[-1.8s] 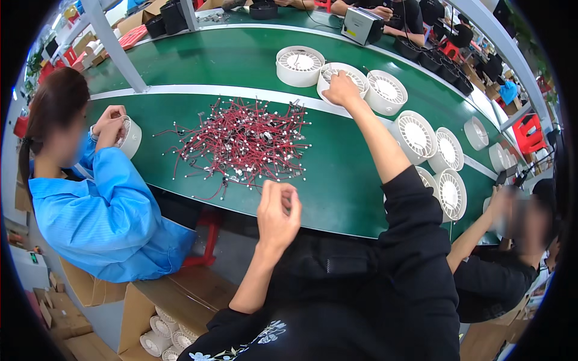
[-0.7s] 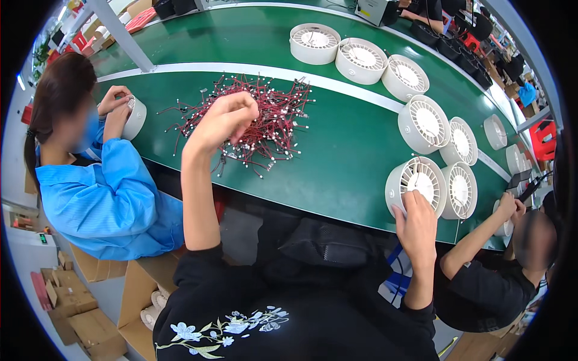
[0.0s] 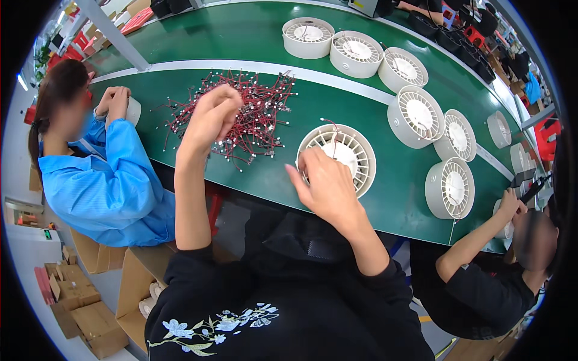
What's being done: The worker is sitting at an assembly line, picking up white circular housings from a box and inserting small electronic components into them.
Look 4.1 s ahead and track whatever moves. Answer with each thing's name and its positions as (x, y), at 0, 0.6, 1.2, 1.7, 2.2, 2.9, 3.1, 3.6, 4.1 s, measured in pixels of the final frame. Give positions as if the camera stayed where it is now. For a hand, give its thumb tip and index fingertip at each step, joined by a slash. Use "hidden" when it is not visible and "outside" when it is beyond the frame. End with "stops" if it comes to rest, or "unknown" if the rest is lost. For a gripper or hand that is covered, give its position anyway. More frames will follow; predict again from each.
white round fan housing: (336, 162) (335, 160) (335, 160) (335, 160) (335, 160) (335, 160) (346, 177) (349, 183) (348, 183)
small circuit board with red wires: (237, 106) (291, 174) (317, 194) (320, 202) (328, 195) (336, 161) (333, 160) stops
left hand: (239, 99)/(239, 104) (310, 199)/(308, 196) (311, 200)/(310, 193) (310, 202)/(312, 203) (321, 199)/(322, 208) (312, 137)/(305, 132) (319, 165)/(314, 158) (328, 163)/(324, 158) (327, 165)/(322, 161)
right hand: (295, 169)/(307, 168) (298, 162)/(293, 163) (327, 197)/(326, 191) (329, 197)/(324, 189) (334, 208)/(329, 193) (348, 169)/(345, 163) (340, 158)/(339, 155) (343, 157)/(343, 152) (345, 162)/(342, 157)

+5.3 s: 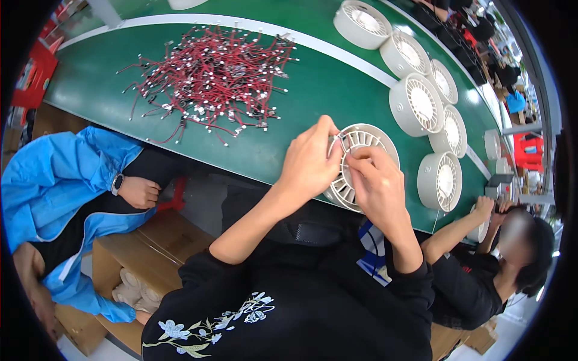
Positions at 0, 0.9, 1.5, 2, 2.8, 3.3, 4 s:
white round fan housing: (359, 167) (315, 11) (361, 9) stops
white round fan housing: (416, 105) (416, 105) (416, 105) (373, 126) (354, 135) (352, 133) (357, 137)
small circuit board with red wires: hidden hidden hidden hidden (185, 82) (178, 75) (303, 149)
left hand: (338, 139)/(331, 136) (311, 189)/(306, 186) (294, 176)/(291, 179) (226, 82)/(222, 75) (193, 61)/(196, 61) (184, 47)/(187, 49) (274, 112)/(285, 113)
right hand: (352, 176)/(352, 156) (289, 25)/(304, 9) (337, 70)/(361, 49) (348, 147)/(353, 134) (306, 156)/(313, 140) (305, 156)/(312, 140) (297, 165)/(306, 125)

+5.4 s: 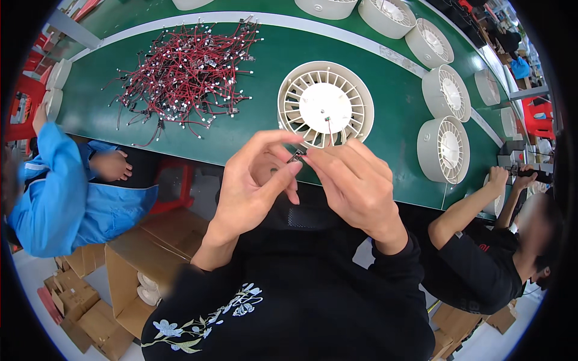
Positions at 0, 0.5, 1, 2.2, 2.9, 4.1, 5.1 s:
white round fan housing: (325, 106) (325, 106) (325, 106) (325, 150) (323, 158) (324, 161) (325, 95)
small circuit board with red wires: (298, 155) (308, 187) (320, 185) (298, 142) (298, 128) (296, 134) hidden
left hand: (296, 165)/(300, 148) (305, 197)/(293, 189) (321, 192)/(309, 191) (292, 157)/(285, 144) (290, 130)/(285, 126) (294, 140)/(287, 131) (276, 97)/(261, 93)
right hand: (321, 169)/(316, 151) (317, 185)/(310, 168) (321, 198)/(319, 178) (306, 137)/(307, 136) (311, 129)/(307, 123) (311, 151)/(303, 141) (304, 113)/(311, 77)

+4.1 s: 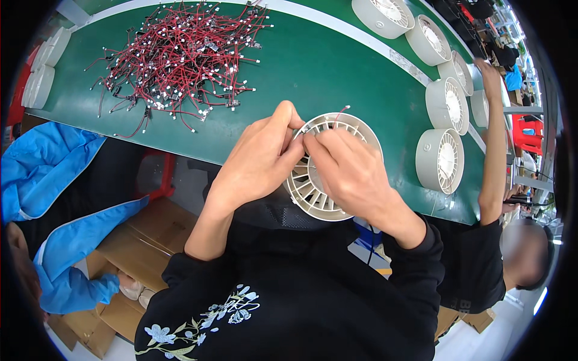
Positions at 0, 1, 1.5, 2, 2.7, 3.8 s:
white round fan housing: (332, 167) (336, 96) outside outside (410, 13) (410, 13)
small circuit board with red wires: hidden hidden hidden (140, 45) (314, 116) (353, 193)
left hand: (299, 141)/(294, 130) (288, 93)/(270, 86) (176, 71)/(169, 91) (141, 42)/(126, 65) (328, 160)/(323, 154) (351, 205)/(338, 201)
right hand: (317, 154)/(311, 143) (310, 111)/(323, 73) outside outside (330, 127)/(329, 118) (360, 199)/(365, 187)

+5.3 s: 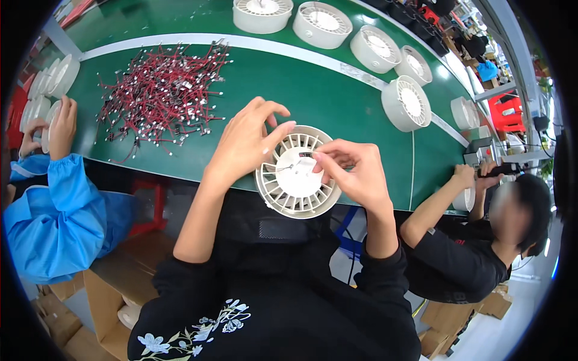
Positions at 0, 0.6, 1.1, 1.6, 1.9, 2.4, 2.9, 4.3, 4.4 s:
white round fan housing: (299, 171) (292, 170) (293, 168) (299, 168) (296, 168) (313, 140) (282, 66) (235, 4) (242, 4)
small circuit board with red wires: (306, 155) (277, 150) (273, 145) (273, 149) (280, 157) hidden hidden hidden hidden
left hand: (286, 130)/(286, 120) (268, 152)/(265, 147) (268, 150)/(263, 148) (269, 154)/(264, 149) (272, 154)/(265, 148) (289, 130)/(284, 125) (184, 46)/(177, 49) (218, 150)/(216, 155) (222, 147)/(220, 152)
right hand: (319, 154)/(315, 156) (282, 145)/(283, 146) (285, 146)/(282, 138) (285, 164)/(284, 154) (298, 183)/(295, 170) (295, 171)/(303, 135) (264, 96)/(268, 65) (234, 19)/(235, 5) (245, 22)/(244, 5)

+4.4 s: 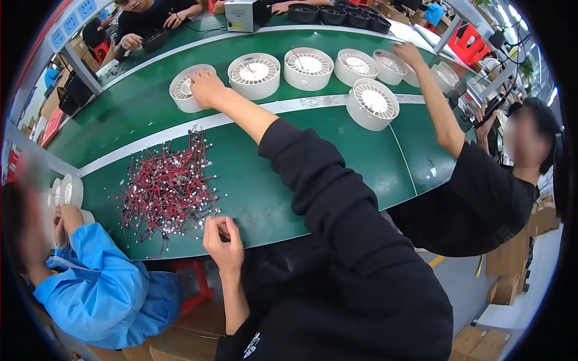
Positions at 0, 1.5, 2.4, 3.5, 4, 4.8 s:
white round fan housing: (193, 88) (201, 98) stops
white round fan housing: (372, 104) (275, 173) (263, 174) (250, 181) stops
small circuit board with red wires: hidden (166, 171) (163, 171) (163, 182) (213, 210) (234, 228)
left hand: (228, 218)/(229, 222) (163, 163)/(161, 169) (159, 175)/(160, 181) (161, 183)/(162, 185) (237, 237)/(235, 232) (237, 234)/(234, 230)
right hand: (204, 101)/(196, 86) (245, 206)/(250, 193) (235, 204)/(241, 192) (205, 194)/(208, 194) (201, 210)/(199, 215) (250, 227)/(240, 222)

